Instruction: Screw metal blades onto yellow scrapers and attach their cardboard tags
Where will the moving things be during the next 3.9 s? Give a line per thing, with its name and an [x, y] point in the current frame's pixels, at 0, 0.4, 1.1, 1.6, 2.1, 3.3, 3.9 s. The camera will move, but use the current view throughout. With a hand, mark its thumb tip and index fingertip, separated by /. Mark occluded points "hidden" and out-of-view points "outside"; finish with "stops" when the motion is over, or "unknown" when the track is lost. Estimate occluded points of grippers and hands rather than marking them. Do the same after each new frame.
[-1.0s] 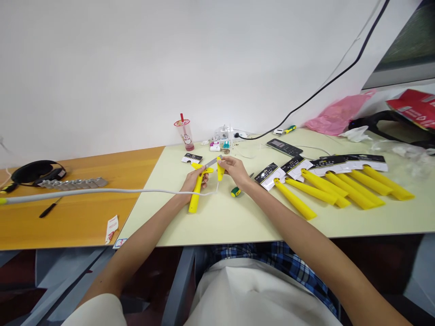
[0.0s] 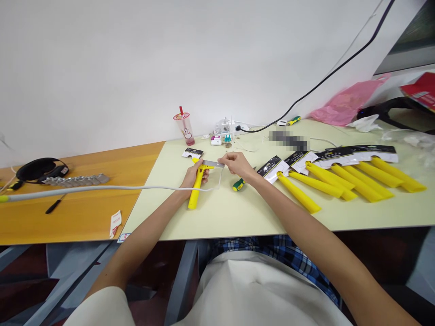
yellow blade clamp plate: hidden hidden hidden hidden hidden [219, 153] [208, 160]
left hand: [205, 155]/[207, 168] [206, 156]/[208, 170] [213, 162]/[211, 177] [212, 162]/[211, 177] [214, 164]/[211, 177] [213, 164]/[212, 175] [211, 163]/[210, 172]
right hand: [214, 157]/[225, 165] [214, 163]/[220, 169] [211, 166]/[220, 171] [212, 165]/[220, 170] [212, 165]/[220, 170] [223, 151]/[230, 147] [211, 161]/[219, 163]

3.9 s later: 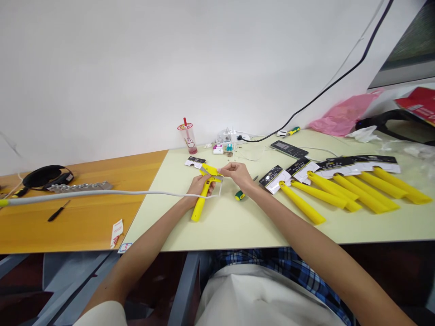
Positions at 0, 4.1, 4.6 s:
metal scraper blade: [212, 175] hidden [219, 181]
yellow blade clamp plate: [211, 169] [203, 169] [216, 183]
left hand: [214, 172]/[213, 180] [204, 166]/[209, 172] [220, 185]/[222, 194]

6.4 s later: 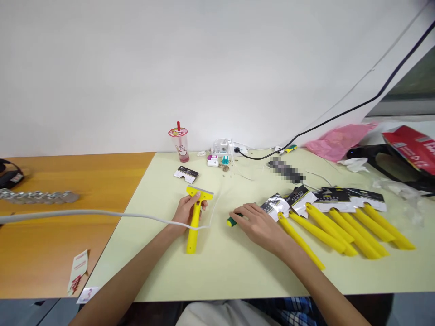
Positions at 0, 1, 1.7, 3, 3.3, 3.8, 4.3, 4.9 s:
green and yellow screwdriver: [236, 218] [225, 151] [225, 152] [218, 188] [234, 166] [227, 163] [229, 164] [225, 189]
left hand: [202, 193]/[203, 202] [199, 189]/[200, 202] [199, 190]/[201, 201] [195, 187]/[204, 190] [195, 188]/[204, 190] [196, 189]/[205, 192] [197, 189]/[206, 193] [202, 197]/[208, 196]
right hand: [246, 217]/[228, 218] [226, 157]/[226, 148] [227, 157]/[232, 145] [222, 186]/[230, 173] [234, 167]/[241, 155] [227, 164]/[231, 155] [229, 165]/[231, 156] [231, 186]/[239, 172]

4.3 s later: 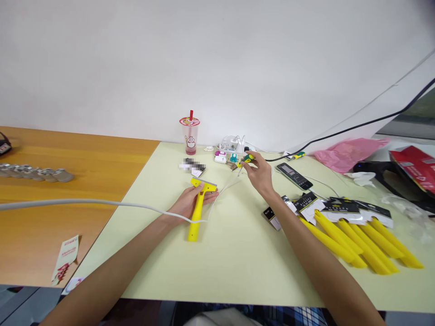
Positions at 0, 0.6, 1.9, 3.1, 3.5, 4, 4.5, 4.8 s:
metal scraper blade: [205, 181] [208, 184] [209, 185] [209, 185] [208, 185] [209, 185] [213, 189] [214, 190]
yellow blade clamp plate: [204, 186] [207, 188] [207, 189] [206, 189] [206, 189] [207, 189] [211, 193] [212, 194]
green and yellow screwdriver: [247, 159] [253, 178] [237, 190] [253, 160] [249, 163] [254, 158] [233, 174] [229, 173]
left hand: [205, 183]/[214, 188] [211, 192]/[217, 191] [213, 192]/[219, 192] [211, 192]/[216, 194] [210, 192]/[216, 194] [212, 192]/[217, 194] [215, 194]/[219, 198] [216, 193]/[220, 198]
right hand: [242, 162]/[245, 153] [251, 182]/[262, 168] [237, 194]/[242, 180] [249, 162]/[250, 151] [247, 163]/[243, 153] [251, 162]/[253, 148] [232, 178]/[236, 162] [227, 177]/[231, 162]

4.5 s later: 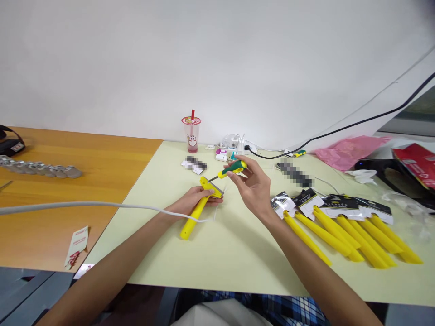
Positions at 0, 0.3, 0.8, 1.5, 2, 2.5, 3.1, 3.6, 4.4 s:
green and yellow screwdriver: [232, 168] [228, 168] [229, 170] [229, 170] [229, 170] [231, 171] [244, 183] [234, 194] [232, 195]
left hand: [216, 189]/[220, 193] [216, 188]/[220, 193] [215, 187]/[220, 192] [212, 188]/[221, 193] [208, 178]/[221, 191] [207, 182]/[220, 192] stops
right hand: [231, 172]/[235, 157] [226, 171]/[230, 157] [227, 173]/[230, 159] [228, 173]/[231, 160] [228, 173]/[232, 160] [231, 174]/[236, 160] [229, 178]/[235, 184] [217, 196]/[225, 196] [215, 197]/[214, 191]

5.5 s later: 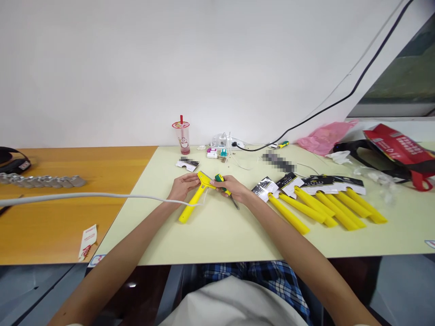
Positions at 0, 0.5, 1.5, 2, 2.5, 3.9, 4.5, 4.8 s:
yellow scraper handle: [194, 199] [194, 200] [194, 201] [197, 197] [198, 197] [199, 190] [192, 186] [192, 190]
metal scraper blade: [207, 177] [207, 175] [205, 176] [211, 174] [211, 176] [212, 171] [204, 160] [209, 167]
yellow blade clamp plate: [205, 180] [205, 180] [203, 180] [209, 178] [209, 178] [210, 175] [202, 165] [206, 171]
green and yellow screwdriver: [224, 187] [224, 186] [222, 187] [225, 184] [224, 184] [222, 184] [227, 180] [237, 181]
left hand: [201, 181]/[198, 175] [205, 184]/[201, 180] [206, 185]/[202, 180] [206, 184]/[206, 171] [204, 191]/[212, 181] [201, 190]/[214, 179] [200, 178]/[197, 165] [199, 182]/[200, 170]
right hand: [207, 185]/[216, 186] [207, 187]/[215, 184] [206, 186]/[214, 184] [210, 178]/[217, 179] [210, 178]/[215, 179] [213, 175]/[215, 175] [218, 176]/[220, 172] [226, 177]/[229, 170]

